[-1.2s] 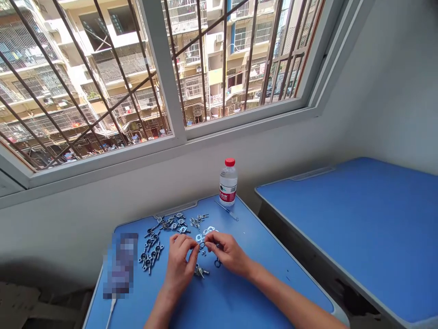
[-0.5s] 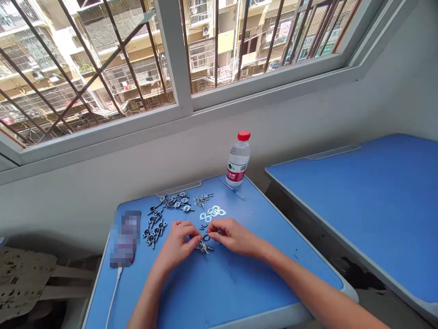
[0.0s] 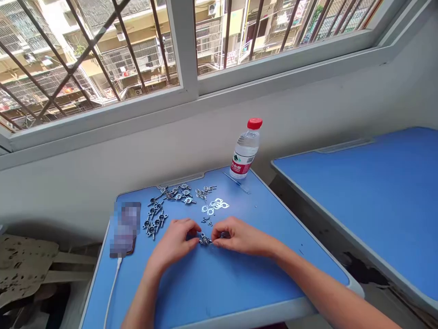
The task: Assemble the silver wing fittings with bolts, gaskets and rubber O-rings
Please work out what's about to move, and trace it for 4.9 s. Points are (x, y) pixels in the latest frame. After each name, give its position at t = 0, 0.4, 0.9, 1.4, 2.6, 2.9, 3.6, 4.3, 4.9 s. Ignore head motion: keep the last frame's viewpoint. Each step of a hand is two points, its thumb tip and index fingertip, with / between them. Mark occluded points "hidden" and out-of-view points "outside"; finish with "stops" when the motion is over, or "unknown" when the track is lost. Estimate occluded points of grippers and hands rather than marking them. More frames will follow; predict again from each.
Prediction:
black rubber O-ring: (203, 238) (207, 239) (211, 239) (213, 237) (212, 240) hidden hidden hidden hidden
left hand: (195, 240)/(202, 238) (204, 239)/(206, 239) (202, 234)/(207, 238) (202, 235)/(207, 240) (199, 237)/(206, 241) (199, 237)/(206, 241) (200, 238)/(207, 241) (196, 241)/(206, 240) (202, 245)/(207, 242)
right hand: (218, 243)/(215, 249) (218, 241)/(214, 247) (217, 236)/(217, 242) (218, 232)/(217, 238) (220, 240)/(217, 244) (221, 250)/(217, 255) (218, 248)/(214, 252) (210, 234)/(211, 239) (218, 242)/(217, 245)

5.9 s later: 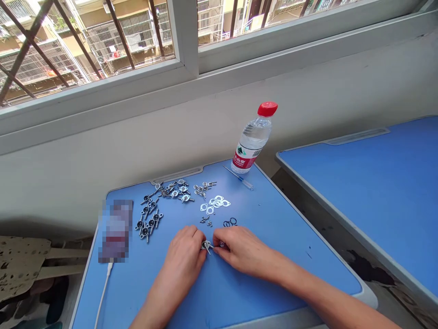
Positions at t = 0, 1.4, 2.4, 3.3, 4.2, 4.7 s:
small metal screwdriver: (222, 244) (223, 240) (235, 211) (225, 213) (219, 237) (217, 246)
right hand: (219, 247)/(220, 254) (217, 242)/(216, 248) (230, 212)/(227, 218) (217, 214)/(215, 213) (213, 233)/(209, 239) (220, 237)/(211, 245)

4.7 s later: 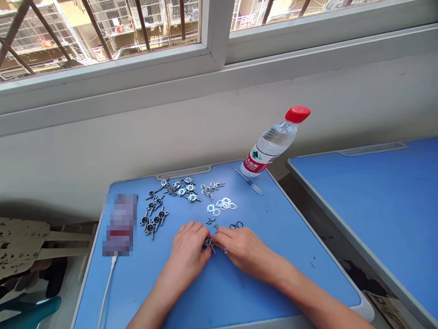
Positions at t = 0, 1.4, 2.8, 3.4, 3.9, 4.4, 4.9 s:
small metal screwdriver: (223, 249) (226, 246) (226, 235) (225, 237) (227, 235) (224, 235) (221, 235)
right hand: (227, 240)/(217, 246) (218, 240)/(213, 245) (229, 228)/(224, 240) (225, 237)/(220, 247) (228, 238)/(220, 247) (228, 236)/(221, 244) (223, 237)/(213, 238)

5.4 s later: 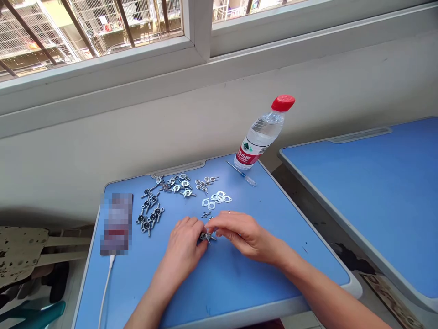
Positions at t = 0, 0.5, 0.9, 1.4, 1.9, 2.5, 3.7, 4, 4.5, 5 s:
small metal screwdriver: (214, 230) (216, 226) (215, 226) (218, 229) (216, 226) (219, 227) (228, 222) (231, 211) (237, 205) (235, 218)
left hand: (199, 239)/(205, 240) (200, 239)/(205, 240) (199, 239)/(205, 240) (200, 238)/(206, 239) (199, 239)/(205, 239) (200, 238)/(205, 239) (200, 241)/(203, 238) (200, 249)/(203, 249) (203, 239)/(211, 223) (205, 240)/(209, 238)
right hand: (218, 230)/(207, 232) (219, 227)/(203, 220) (218, 227)/(203, 218) (216, 230)/(203, 224) (219, 226)/(204, 219) (217, 231)/(206, 223) (218, 221)/(209, 220) (224, 209)/(215, 206) (234, 207)/(224, 203) (227, 216)/(215, 215)

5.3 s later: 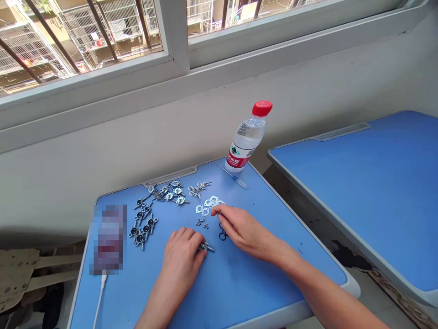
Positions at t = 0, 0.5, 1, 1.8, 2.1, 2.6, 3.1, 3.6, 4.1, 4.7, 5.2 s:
small metal screwdriver: (219, 215) (214, 227) (216, 230) (221, 237) (222, 240) (223, 242) (223, 238) (222, 239) (215, 246) stops
small bolt: (207, 228) (206, 226) (205, 227) (203, 239) (201, 236) (201, 237) (203, 237) (207, 241) hidden hidden hidden
left hand: (199, 249)/(204, 247) (198, 249)/(202, 247) (198, 249)/(202, 248) (206, 239)/(206, 246) (205, 236)/(205, 244) (205, 235)/(202, 241) (203, 236)/(203, 245) (202, 249)/(204, 240) (198, 248)/(204, 250) stops
right hand: (222, 216)/(212, 219) (209, 229)/(209, 228) (210, 226)/(209, 229) (208, 235)/(202, 242) (211, 235)/(200, 239) (211, 235)/(198, 238) (209, 236)/(204, 241) (211, 238)/(209, 245) stops

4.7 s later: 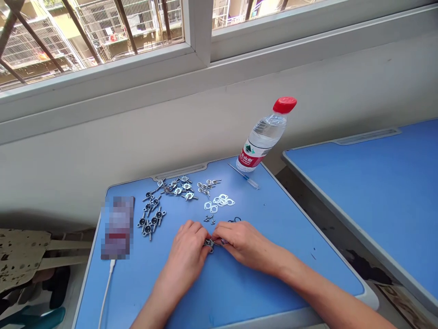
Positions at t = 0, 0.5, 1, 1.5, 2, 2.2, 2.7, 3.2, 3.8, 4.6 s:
small metal screwdriver: (222, 241) (222, 242) (222, 241) (226, 237) (230, 247) (233, 246) (237, 239) (239, 234) (241, 229) (225, 240)
left hand: (205, 244)/(210, 246) (206, 245)/(211, 247) (207, 245)/(210, 247) (206, 247)/(210, 240) (211, 232)/(211, 242) (214, 232)/(210, 242) (216, 231)/(211, 241) (213, 230)/(212, 239) (210, 231)/(217, 235) (202, 242)/(208, 244)
right hand: (219, 235)/(219, 246) (216, 235)/(216, 244) (219, 238)/(218, 245) (220, 233)/(216, 238) (223, 235)/(216, 241) (225, 235)/(217, 243) (219, 234)/(217, 240) (218, 231)/(217, 238) (216, 227)/(217, 235) (218, 237)/(219, 246)

